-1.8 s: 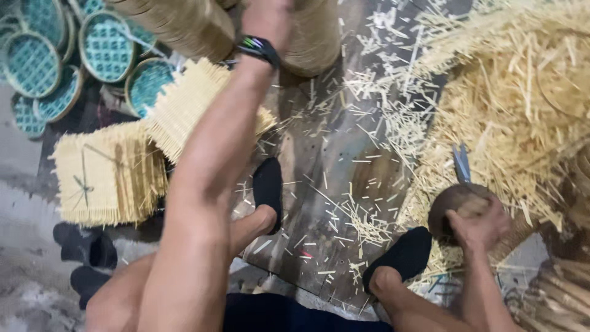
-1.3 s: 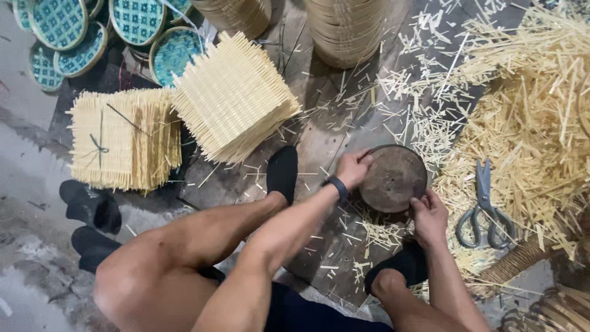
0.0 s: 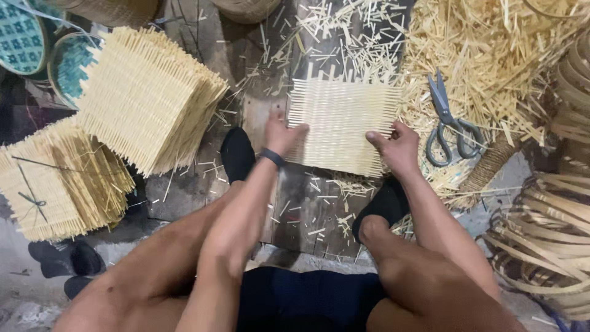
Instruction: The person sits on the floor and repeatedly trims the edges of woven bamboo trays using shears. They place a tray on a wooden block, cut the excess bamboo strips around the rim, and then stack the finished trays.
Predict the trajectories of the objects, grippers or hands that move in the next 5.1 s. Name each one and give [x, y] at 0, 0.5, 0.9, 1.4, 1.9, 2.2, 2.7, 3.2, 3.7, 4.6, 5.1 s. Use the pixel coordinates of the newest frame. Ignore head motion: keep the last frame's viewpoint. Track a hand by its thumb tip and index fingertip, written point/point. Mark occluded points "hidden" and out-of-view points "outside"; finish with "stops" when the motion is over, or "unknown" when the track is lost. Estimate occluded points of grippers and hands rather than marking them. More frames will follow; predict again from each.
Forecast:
woven bamboo mat: [342, 125] [353, 127] stops
thin bamboo hoop: hidden hidden outside [528, 125] [407, 231] [391, 226] [367, 118] [374, 148] [361, 145] [357, 126] [352, 122]
left hand: [309, 130]/[300, 117] [294, 124]/[284, 114] [262, 103]/[253, 93] [444, 155]/[458, 136] [379, 126]/[400, 155] [362, 96]/[372, 154] [297, 82]/[311, 103] [324, 83]/[326, 105] [330, 80]/[326, 99] [312, 112]/[312, 104] [314, 125]/[309, 114]
right hand: [368, 135]/[376, 130] [420, 129]/[439, 120] outside [538, 178]/[552, 172] [397, 167]/[394, 158] [361, 171]/[368, 166] [462, 88]/[429, 98] [434, 99]/[429, 138] [429, 107]/[423, 141] [400, 120]/[404, 117] [392, 125]/[398, 120]

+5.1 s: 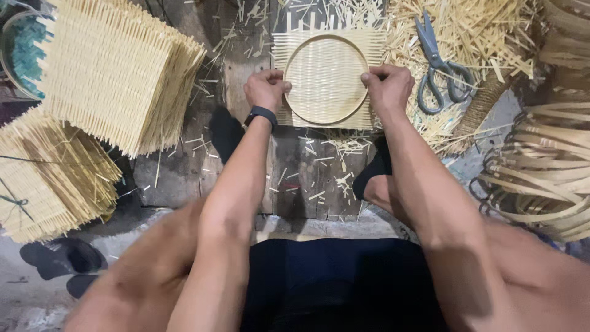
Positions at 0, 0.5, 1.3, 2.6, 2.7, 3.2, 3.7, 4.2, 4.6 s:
round wooden block: hidden hidden hidden hidden [329, 78] [325, 91] [336, 82] [339, 84] [342, 85]
woven bamboo mat: [327, 77] [327, 77] [334, 61] [363, 68] [342, 89] [341, 79] [354, 63] stops
thin bamboo hoop: [325, 79] [327, 85] [337, 85] [349, 73] [329, 84] [325, 92] [336, 83] [339, 85] [342, 86]
large metal shears: [437, 65] [437, 65] [437, 65] [437, 65] [437, 65] [432, 81] [402, 70] [396, 66] [404, 67]
left hand: [287, 87]/[280, 75] [289, 89]/[285, 82] [327, 44]/[328, 40] [322, 91]/[331, 69] [312, 115]/[323, 105] [346, 109]/[318, 67] [351, 108]/[334, 64] [343, 115]/[342, 69] [338, 119]/[350, 72]
right hand: [367, 77]/[372, 71] [366, 80]/[372, 76] [308, 132]/[308, 93] [468, 87]/[474, 84] [455, 111]/[457, 110] [422, 117]/[429, 105] [388, 100]/[413, 83] [396, 94]/[414, 83] [402, 96]/[414, 94]

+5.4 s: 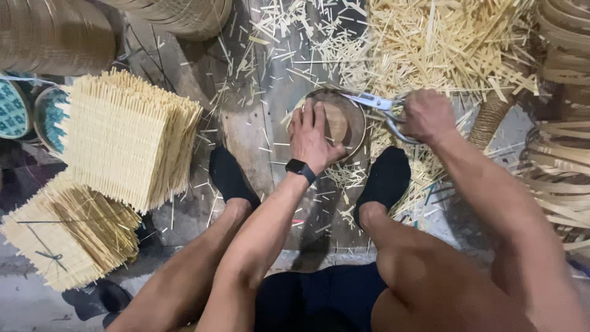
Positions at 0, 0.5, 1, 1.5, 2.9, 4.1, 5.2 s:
round wooden block: [330, 124] [328, 131] [323, 125] [324, 126] [327, 130] [338, 137] [333, 125]
thin bamboo hoop: [329, 124] [328, 131] [323, 125] [323, 126] [327, 130] [339, 137] [334, 126]
large metal shears: [383, 105] [377, 106] [373, 102] [381, 104] [371, 104] [434, 80] [434, 80]
left hand: [343, 142]/[318, 102] [335, 154]/[339, 107] [342, 146]/[310, 104] [340, 155]/[327, 105] [336, 162]/[332, 113] [333, 103]/[330, 98] [311, 145]/[315, 141]
right hand: [397, 116]/[413, 110] [384, 118]/[416, 115] [390, 119]/[417, 110] [390, 120]/[414, 117] [389, 114]/[406, 100] [372, 119]/[376, 118] [362, 140]/[363, 143]

